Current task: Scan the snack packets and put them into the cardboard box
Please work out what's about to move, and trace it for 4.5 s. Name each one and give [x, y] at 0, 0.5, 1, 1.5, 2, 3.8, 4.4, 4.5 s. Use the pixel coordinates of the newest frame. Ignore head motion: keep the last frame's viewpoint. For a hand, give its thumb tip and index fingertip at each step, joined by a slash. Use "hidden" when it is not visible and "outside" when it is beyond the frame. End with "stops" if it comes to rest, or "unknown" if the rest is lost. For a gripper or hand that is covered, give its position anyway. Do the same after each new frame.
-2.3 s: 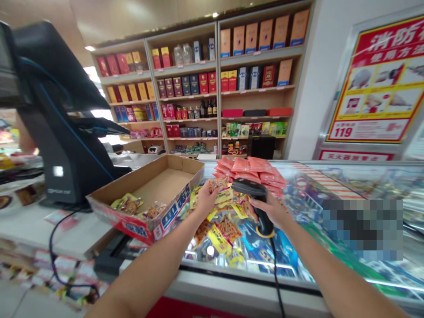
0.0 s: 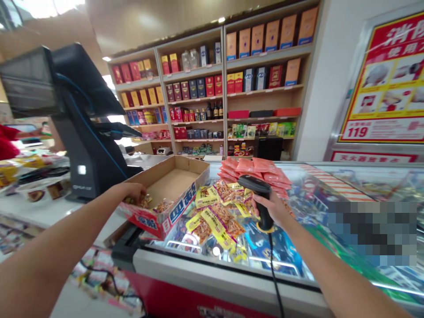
yellow snack packet: [140, 199] [147, 190] [229, 176] [224, 183] [224, 183] hidden hidden hidden
yellow snack packet: hidden hidden [139, 200] [139, 200] [139, 200] hidden [221, 181] [225, 185]
left hand: [148, 192]/[146, 190] [149, 191]/[148, 186] [227, 181]/[225, 186] [228, 187]/[225, 194] [228, 188]/[223, 195] unknown

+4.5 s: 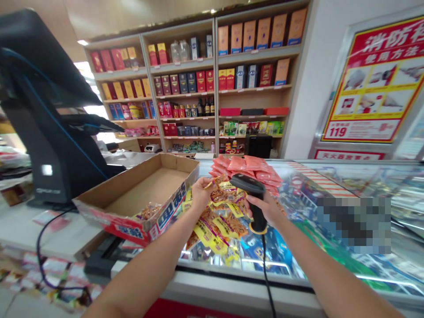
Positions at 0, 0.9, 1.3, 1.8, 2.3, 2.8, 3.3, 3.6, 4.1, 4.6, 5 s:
yellow snack packet: [148, 212] [148, 212] [148, 212] [148, 212] [148, 212] [152, 201] [218, 179] [218, 183] [218, 184] [219, 191] hidden
left hand: [217, 183]/[211, 184] [218, 193]/[217, 199] [217, 192]/[215, 197] [205, 195]/[212, 191] [160, 200]/[165, 192] [158, 194]/[154, 191] [211, 179]/[208, 183] [213, 184]/[209, 188] [213, 185]/[210, 188] [212, 186]/[212, 186] [197, 185]/[198, 183]
right hand: [245, 196]/[248, 201] [246, 196]/[249, 204] [246, 197]/[249, 203] [245, 195]/[249, 202] [246, 195]/[248, 200] [245, 196]/[248, 200] [246, 196]/[249, 201] [242, 201]/[247, 210] [241, 201]/[246, 210] [245, 196]/[248, 203] [245, 196]/[249, 202]

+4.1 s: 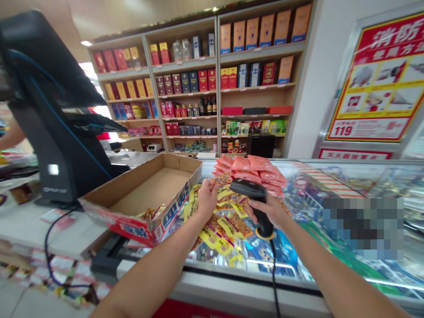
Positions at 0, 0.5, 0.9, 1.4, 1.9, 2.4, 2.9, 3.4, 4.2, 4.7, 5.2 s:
yellow snack packet: hidden hidden hidden [154, 213] [179, 162] [209, 184] [200, 185] [200, 185] [216, 200] hidden hidden
yellow snack packet: hidden hidden hidden hidden [149, 215] [149, 215] [149, 215] [149, 215] [149, 215] [146, 213] [166, 171]
left hand: [217, 185]/[213, 188] [215, 186]/[215, 186] [200, 184]/[201, 183] [148, 221]/[159, 210] [183, 163]/[181, 159] [212, 178]/[209, 181] [212, 181]/[209, 185] [212, 180]/[208, 185] [203, 179]/[206, 175] [146, 220]/[150, 212] [170, 169]/[166, 166]
right hand: [246, 202]/[251, 211] [250, 196]/[253, 203] [250, 196]/[253, 203] [249, 196]/[252, 200] [249, 196]/[252, 199] [249, 198]/[253, 205] [243, 209]/[244, 211] [244, 207]/[246, 210] [249, 196]/[251, 201] stops

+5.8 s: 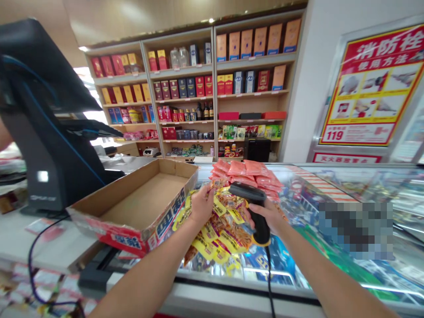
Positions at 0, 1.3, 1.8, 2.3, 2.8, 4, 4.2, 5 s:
black handheld barcode scanner: [254, 204] [258, 199] [256, 201] [260, 198] [285, 238] [263, 246] [272, 214] [238, 199]
yellow snack packet: [216, 189] [221, 200] [217, 206] hidden hidden hidden hidden hidden
yellow snack packet: hidden hidden hidden hidden hidden [223, 219] [224, 210] [211, 181]
left hand: [213, 189]/[213, 194] [215, 193]/[215, 197] [219, 194]/[212, 191] [164, 201]/[164, 204] [164, 195]/[167, 197] [227, 231]/[223, 213] [223, 221]/[221, 214] [211, 186]/[212, 180]
right hand: [246, 205]/[247, 209] [250, 198]/[250, 200] [246, 201]/[249, 206] [250, 196]/[251, 197] [271, 227]/[271, 231] [256, 226]/[254, 236] [263, 202]/[260, 207] [227, 195]/[229, 199]

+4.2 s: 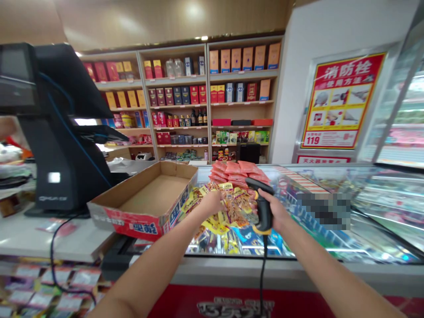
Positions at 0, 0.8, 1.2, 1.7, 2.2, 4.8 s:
black handheld barcode scanner: [262, 200] [236, 189] [235, 190] [226, 190] [200, 191] [214, 195]
yellow snack packet: [223, 203] [212, 178] [213, 177] [193, 171] [146, 198] [139, 201]
left hand: [223, 211]/[221, 205] [213, 182]/[213, 178] [213, 182]/[214, 179] [193, 173]/[190, 167] [147, 177]/[126, 167] [168, 166]/[170, 169]
right hand: [256, 192]/[253, 195] [228, 186]/[229, 190] [227, 188]/[228, 194] [219, 189]/[220, 193] [190, 190]/[194, 195] [207, 195]/[209, 199]

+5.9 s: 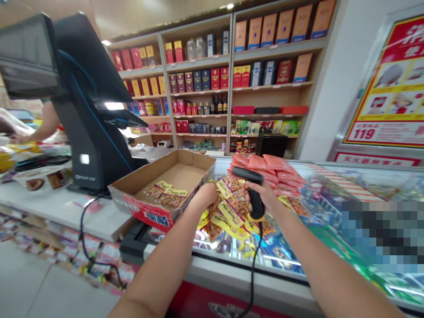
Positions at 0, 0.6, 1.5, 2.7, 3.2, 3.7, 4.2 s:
black handheld barcode scanner: [252, 187] [248, 192] [248, 191] [219, 183] [256, 187] [254, 189] [252, 188]
yellow snack packet: [215, 195] [217, 181] [217, 179] hidden [144, 195] stops
yellow snack packet: hidden hidden hidden hidden [230, 186] [225, 180] [225, 174]
left hand: [218, 193]/[217, 194] [207, 173]/[209, 175] [206, 173]/[208, 175] [176, 164]/[180, 159] [231, 185]/[225, 180] [221, 176]/[218, 177] [220, 175]/[217, 177]
right hand: [245, 184]/[245, 189] [239, 188]/[240, 196] [238, 189]/[242, 196] [211, 180]/[213, 183] [248, 181]/[247, 188] [245, 184]/[245, 190] [244, 186]/[244, 192]

